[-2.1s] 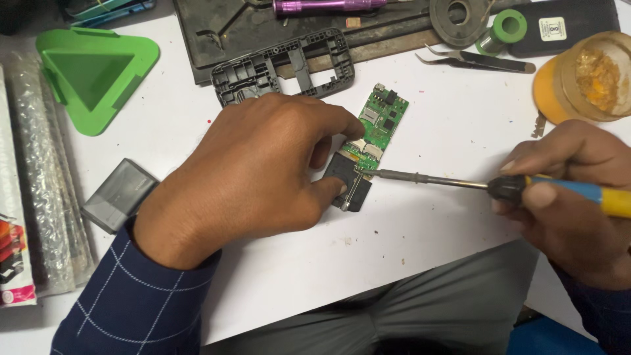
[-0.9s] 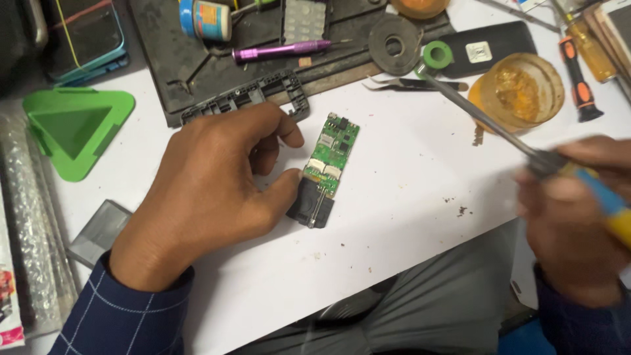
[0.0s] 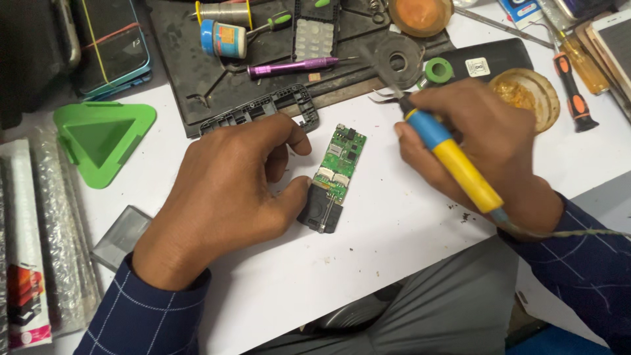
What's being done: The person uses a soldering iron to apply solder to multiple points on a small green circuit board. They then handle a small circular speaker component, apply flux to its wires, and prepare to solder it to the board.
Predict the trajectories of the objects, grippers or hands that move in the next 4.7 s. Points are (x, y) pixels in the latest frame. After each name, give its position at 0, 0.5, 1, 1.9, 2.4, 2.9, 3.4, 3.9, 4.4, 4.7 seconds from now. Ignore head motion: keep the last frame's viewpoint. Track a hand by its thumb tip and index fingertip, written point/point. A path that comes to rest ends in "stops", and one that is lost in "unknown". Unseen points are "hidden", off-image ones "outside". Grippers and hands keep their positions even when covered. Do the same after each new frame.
blue and yellow soldering iron: (422, 121) (424, 122) (514, 188) (501, 248) (497, 254) (488, 258) (483, 255) (485, 254) (495, 254) (499, 246)
green circuit board: (334, 178) (335, 177) (345, 176) (348, 183) (346, 191) stops
left hand: (295, 185)/(295, 158) (296, 185)/(299, 156) (305, 196)/(313, 163) (313, 217)/(331, 173) (314, 225)/(329, 180) (313, 229)/(324, 177) (314, 228)/(327, 177) (315, 228)/(328, 177) stops
right hand: (400, 131)/(419, 102) (395, 129)/(419, 98) (511, 198)/(516, 161) (495, 253)/(499, 218) (492, 263)/(493, 224) (486, 273)/(483, 228) (477, 273)/(474, 227) (478, 264)/(477, 217) (485, 268)/(481, 224) (493, 259)/(494, 216)

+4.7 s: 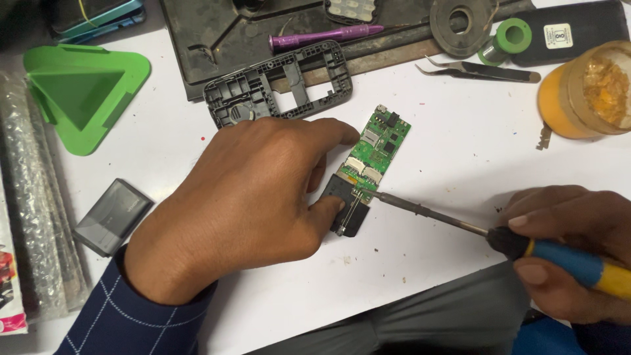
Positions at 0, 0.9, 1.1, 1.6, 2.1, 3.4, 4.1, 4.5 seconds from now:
blue and yellow soldering iron: (527, 247) (518, 243) (513, 241) (529, 247) (558, 227) (535, 199) (500, 195) (502, 195)
green circuit board: (367, 170) (366, 170) (367, 170) (366, 171) (365, 171) (327, 150) (340, 158) (340, 158)
left hand: (330, 211)/(347, 152) (328, 207)/(345, 150) (329, 208)/(346, 151) (328, 209)/(347, 152) (334, 204)/(355, 138) (343, 178)/(311, 134) (351, 188)/(323, 146) (351, 186)/(325, 144)
right hand: (518, 259)/(528, 213) (509, 257)/(514, 212) (509, 255)/(511, 211) (507, 254)/(509, 212) (527, 224)/(540, 195) (517, 197)/(534, 173) (486, 199)/(493, 177) (487, 197)/(495, 176)

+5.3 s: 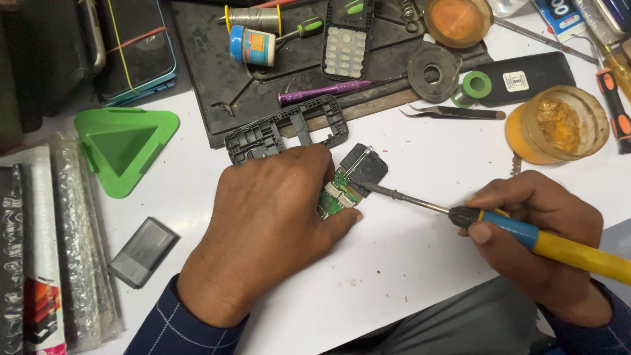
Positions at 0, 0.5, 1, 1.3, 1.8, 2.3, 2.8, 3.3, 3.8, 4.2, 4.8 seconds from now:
blue and yellow soldering iron: (487, 219) (502, 213) (521, 171) (485, 137) (445, 144) (539, 214) (521, 276) (532, 274) (544, 271) (540, 274) (519, 283)
green circuit board: (340, 194) (338, 196) (339, 193) (342, 189) (340, 187) (356, 182) (362, 181) (340, 170) (339, 160) (337, 169) (341, 174)
left hand: (351, 219)/(323, 183) (347, 217)/(319, 186) (338, 206)/(317, 180) (342, 202)/(319, 180) (342, 200)/(321, 177) (357, 194)/(340, 164) (367, 195)/(347, 165) (358, 186)/(333, 162) (362, 178)/(357, 161) (362, 178)/(339, 193) (364, 188)/(352, 193)
right hand: (476, 223)/(481, 205) (502, 215)/(496, 201) (506, 172)/(523, 148) (467, 147)/(497, 117) (429, 152)/(452, 122) (530, 219)/(552, 187) (513, 277)/(539, 244) (524, 283)/(543, 250) (547, 282)/(534, 246) (523, 277)/(544, 235) (506, 281)/(541, 250)

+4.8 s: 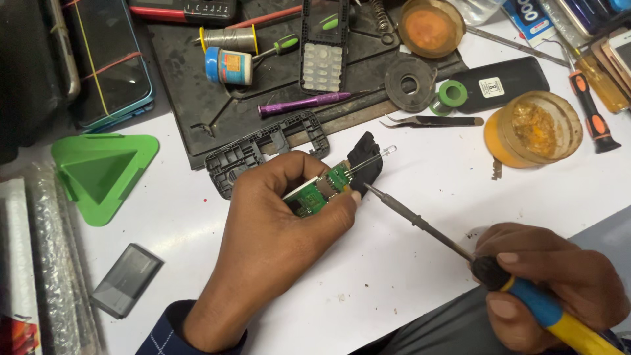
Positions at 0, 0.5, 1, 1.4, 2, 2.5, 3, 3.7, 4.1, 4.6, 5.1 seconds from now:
blue and yellow soldering iron: (509, 283) (501, 281) (499, 277) (497, 276) (507, 275) (503, 272) (511, 281) (483, 200) (443, 144) (456, 161) (439, 195)
green circuit board: (327, 185) (332, 187) (333, 186) (333, 186) (332, 186) (333, 185) (331, 186) (281, 148) (277, 138) stops
left hand: (351, 199)/(339, 204) (347, 206)/(344, 202) (344, 207)/(342, 204) (343, 206)/(343, 202) (343, 205)/(343, 201) (344, 205)/(344, 201) (343, 205)/(343, 201) (299, 155)/(296, 152) (293, 143)/(291, 141) stops
right hand: (496, 281)/(527, 250) (486, 278)/(516, 241) (486, 271)/(517, 237) (482, 273)/(510, 241) (498, 275)/(518, 237) (492, 268)/(514, 233) (501, 282)/(519, 245) (469, 207)/(499, 177) (428, 158)/(448, 125) (434, 167)/(457, 138) (422, 202)/(437, 179)

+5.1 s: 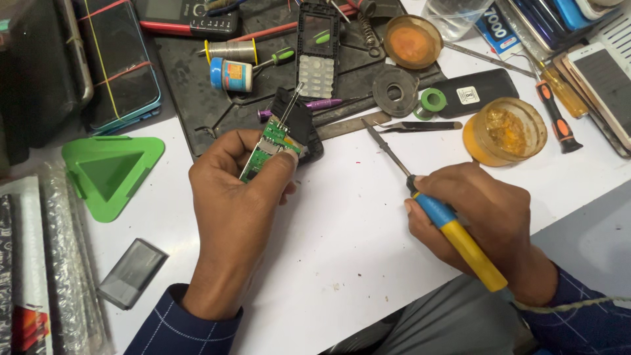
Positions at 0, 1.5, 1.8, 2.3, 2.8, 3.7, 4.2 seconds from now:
blue and yellow soldering iron: (424, 199) (457, 191) (439, 184) (455, 193) (531, 185) (513, 172) (420, 203)
green circuit board: (272, 147) (322, 154) (322, 154) (321, 155) (299, 144) (302, 148) (316, 156)
left hand: (288, 154)/(286, 151) (330, 159)/(329, 163) (330, 158)/(328, 162) (328, 160)/(327, 164) (307, 148)/(307, 144) (310, 150)/(310, 149) (324, 161)/(320, 164)
right hand: (409, 206)/(421, 183) (444, 191)/(454, 175) (425, 188)/(436, 171) (444, 194)/(447, 179) (548, 192)/(504, 180) (510, 178)/(505, 157) (412, 214)/(418, 175)

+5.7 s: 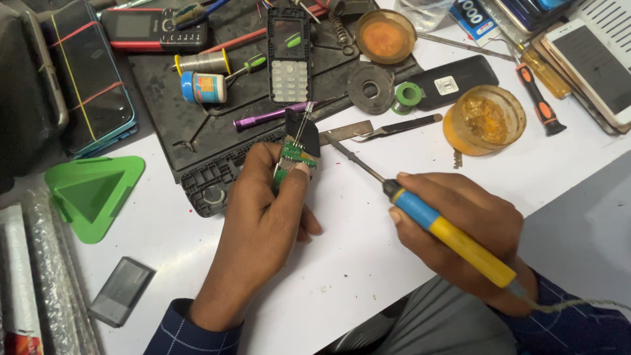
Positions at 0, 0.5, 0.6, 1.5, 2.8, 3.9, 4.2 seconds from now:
blue and yellow soldering iron: (404, 199) (396, 192) (395, 195) (496, 180) (505, 287) (491, 290) (478, 286)
green circuit board: (295, 161) (296, 159) (296, 159) (301, 168) (325, 205) (321, 213) (321, 211)
left hand: (302, 166)/(303, 167) (302, 164)/(303, 166) (303, 163)/(304, 166) (308, 176)/(308, 177) (333, 216)/(330, 218) (340, 236)/(335, 226) (339, 231)/(332, 224)
right hand: (399, 213)/(407, 174) (387, 206)/(395, 169) (388, 208)/(395, 172) (518, 170)/(479, 187) (508, 283)/(498, 263) (467, 298)/(481, 263) (459, 297)/(472, 260)

